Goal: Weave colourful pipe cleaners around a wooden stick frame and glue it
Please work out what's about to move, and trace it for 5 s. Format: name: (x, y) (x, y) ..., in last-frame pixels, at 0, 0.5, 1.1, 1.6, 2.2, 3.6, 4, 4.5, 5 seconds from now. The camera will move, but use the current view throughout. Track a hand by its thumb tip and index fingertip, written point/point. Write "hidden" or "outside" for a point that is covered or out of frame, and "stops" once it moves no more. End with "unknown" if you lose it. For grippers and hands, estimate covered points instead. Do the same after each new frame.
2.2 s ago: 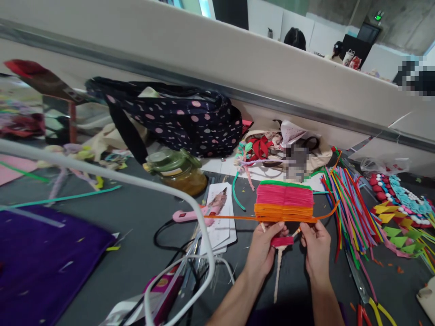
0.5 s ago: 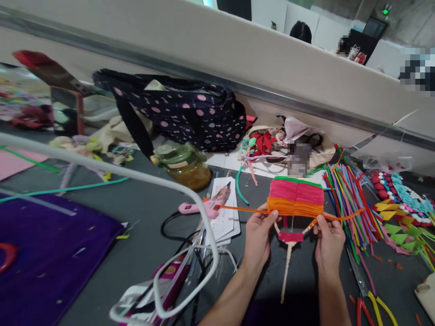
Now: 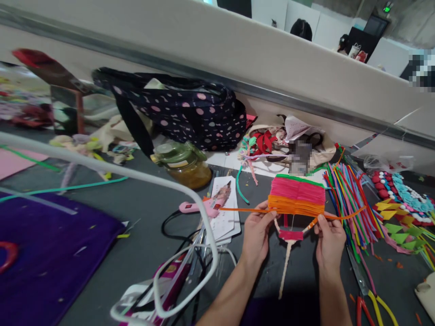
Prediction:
stick frame woven with pipe cleaners: (296, 206) (295, 206) (295, 206) (297, 206) (298, 203) (274, 187) (267, 187) (278, 192) (277, 194)
left hand: (277, 211)/(272, 200) (275, 209)/(271, 203) (276, 208)/(271, 206) (279, 209)/(274, 207) (280, 207)/(274, 204) (256, 197)/(250, 198) (248, 198)/(244, 199) (257, 201)/(251, 201) (256, 203)/(251, 200)
right hand: (321, 216)/(323, 214) (322, 216)/(323, 215) (325, 215)/(323, 213) (323, 213)/(323, 211) (324, 207)/(324, 206) (310, 207)/(305, 203) (313, 210)/(309, 212) (298, 209)/(297, 207) (305, 208)/(301, 206)

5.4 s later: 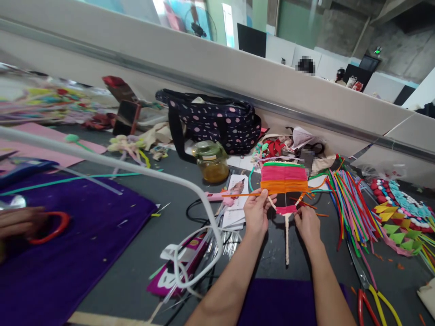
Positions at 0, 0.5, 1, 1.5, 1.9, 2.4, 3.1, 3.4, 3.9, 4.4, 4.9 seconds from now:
stick frame woven with pipe cleaners: (284, 187) (281, 183) (283, 185) (292, 190) (291, 190) (280, 184) (285, 185) (287, 186) (295, 192) stops
short pink pipe cleaner piece: (300, 209) (304, 211) (308, 205) (291, 210) (290, 211) (310, 201) (307, 207) hidden hidden hidden hidden
short orange pipe cleaner: hidden hidden hidden hidden hidden (308, 210) (308, 210) (320, 200) (290, 212) (291, 208) (293, 209)
left hand: (268, 190)/(262, 190) (265, 190)/(260, 190) (267, 190)/(262, 190) (276, 193)/(270, 193) (276, 194)/(270, 193) (264, 189)/(259, 191) (268, 190)/(263, 191) (270, 191)/(265, 192) (279, 195)/(273, 195) (274, 193)/(268, 193) (278, 195)/(271, 194)
right hand: (298, 214)/(297, 216) (306, 211)/(304, 209) (317, 205)/(314, 204) (298, 208)/(294, 208) (295, 210)/(291, 209) (318, 202)/(316, 202) (319, 212)/(317, 217) (327, 207)/(324, 206) (299, 212)/(295, 211) (322, 202)/(323, 203) (309, 203)/(312, 210)

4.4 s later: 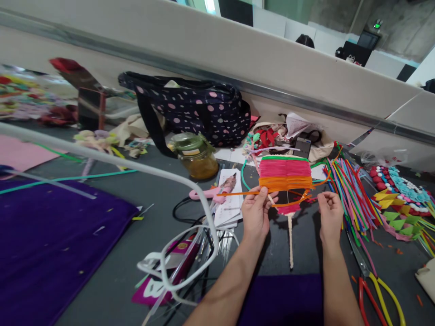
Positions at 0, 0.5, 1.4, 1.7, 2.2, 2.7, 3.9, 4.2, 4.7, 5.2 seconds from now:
stick frame woven with pipe cleaners: (286, 182) (288, 184) (300, 184) (298, 182) (296, 180) (295, 180) (295, 180) (297, 179) (285, 181) (269, 172)
short orange pipe cleaner: (287, 204) (289, 205) (300, 197) (299, 196) (297, 198) (295, 198) (295, 198) (297, 198) (286, 197) (268, 189)
left hand: (267, 188)/(261, 188) (271, 190)/(264, 189) (294, 200)/(281, 188) (293, 199)/(277, 188) (291, 198)/(275, 187) (291, 198)/(275, 187) (289, 198)/(275, 185) (291, 198)/(276, 185) (289, 200)/(276, 193) (277, 191)/(261, 186)
right hand: (321, 195)/(322, 195) (306, 197)/(310, 203) (310, 197)/(315, 200) (313, 195)/(316, 198) (316, 195)/(318, 194) (310, 197)/(310, 198) (307, 198)/(308, 196) (308, 198)/(310, 195) (297, 198)/(299, 197) (318, 189)/(315, 188)

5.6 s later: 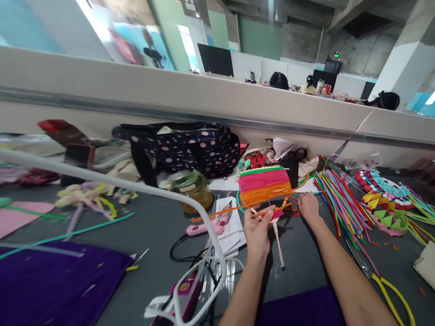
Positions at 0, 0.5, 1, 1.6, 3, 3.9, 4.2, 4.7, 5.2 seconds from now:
stick frame woven with pipe cleaners: (265, 192) (275, 194) (280, 196) (280, 196) (282, 198) (280, 190) (271, 190) (268, 190) (275, 192)
short orange pipe cleaner: (266, 209) (275, 212) (280, 212) (279, 213) (284, 214) (280, 211) (271, 209) (269, 210) (274, 211)
short orange pipe cleaner: (293, 200) (295, 205) (283, 212) (280, 215) (285, 216) (280, 212) (272, 211) (269, 211) (274, 212)
short orange pipe cleaner: hidden hidden hidden hidden hidden hidden (300, 206) (310, 196) (301, 200)
left hand: (274, 211)/(260, 208) (281, 213)/(268, 210) (286, 215)/(273, 209) (287, 216)/(274, 210) (283, 214)/(279, 213) (280, 211)/(279, 214) (273, 209)/(271, 213) (271, 209)/(269, 212) (276, 211)/(275, 213)
right hand: (301, 199)/(300, 202) (313, 209)/(308, 210) (299, 210)/(294, 212) (297, 210)/(295, 213) (298, 209)/(298, 211) (307, 205)/(304, 206) (306, 209)/(303, 211) (316, 205)/(314, 205) (309, 205)/(306, 206)

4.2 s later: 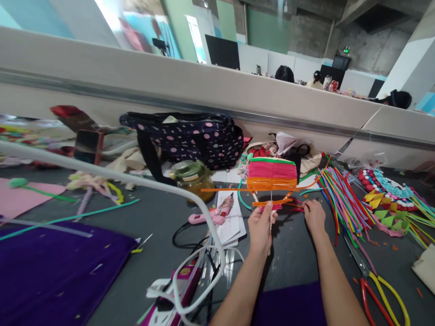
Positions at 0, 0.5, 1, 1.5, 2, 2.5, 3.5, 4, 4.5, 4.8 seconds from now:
stick frame woven with pipe cleaners: (272, 184) (269, 184) (275, 186) (286, 188) (286, 188) (279, 186) (281, 189) (283, 189) (268, 186) (253, 183)
short orange pipe cleaner: (271, 203) (268, 203) (274, 205) (280, 208) (280, 207) (277, 206) (279, 208) (281, 209) (269, 204) (256, 201)
short orange pipe cleaner: (271, 205) (268, 204) (274, 206) (280, 209) (280, 208) (277, 207) (279, 209) (281, 210) (269, 206) (256, 203)
short orange pipe cleaner: (300, 202) (310, 193) (301, 195) (278, 204) (279, 206) (278, 205) (279, 206) (281, 207) (269, 203) (256, 200)
left hand: (272, 202)/(270, 206) (270, 203)/(269, 206) (276, 204)/(275, 207) (284, 208)/(282, 213) (283, 208)/(281, 215) (277, 205)/(275, 214) (281, 207)/(278, 213) (282, 207)/(280, 214) (271, 203)/(269, 209) (260, 200)/(257, 205)
right hand: (306, 205)/(303, 207) (316, 201)/(314, 202) (309, 201)/(306, 202) (292, 206)/(289, 208) (293, 208)/(288, 207) (316, 200)/(313, 199) (292, 205)/(294, 211) (313, 198)/(314, 199) (304, 201)/(304, 202) (323, 202)/(321, 203)

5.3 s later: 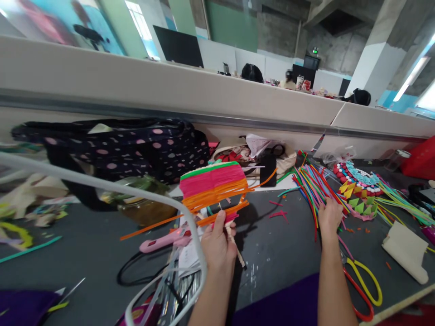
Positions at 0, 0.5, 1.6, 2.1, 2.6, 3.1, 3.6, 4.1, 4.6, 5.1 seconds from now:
stick frame woven with pipe cleaners: (215, 193) (235, 194) (221, 193) (232, 194) (247, 195) (256, 196) (258, 197) (258, 196) (263, 196) (256, 195)
short orange pipe cleaner: (221, 214) (237, 215) (226, 214) (234, 215) (248, 218) (255, 218) (257, 219) (259, 218) (263, 217) (257, 216)
short orange pipe cleaner: (221, 216) (237, 216) (226, 216) (234, 217) (248, 220) (256, 220) (257, 221) (259, 220) (263, 219) (257, 218)
short orange pipe cleaner: (221, 212) (237, 213) (226, 212) (235, 213) (248, 216) (255, 216) (257, 217) (259, 216) (263, 215) (257, 213)
left hand: (225, 212)/(224, 215) (240, 213)/(238, 219) (231, 213)/(228, 217) (236, 213)/(235, 221) (249, 216)/(250, 222) (251, 217)/(254, 224) (255, 217)/(257, 225) (258, 216)/(260, 224) (256, 215)/(263, 221) (258, 216)/(260, 220)
right hand: (324, 204)/(326, 199) (320, 206)/(321, 202) (278, 215)/(279, 217) (278, 202)/(278, 201) (259, 219)/(259, 219) (265, 214)/(267, 218) (266, 215)/(268, 217) (268, 216)/(269, 216) (271, 214)/(273, 216) (274, 213)/(274, 217)

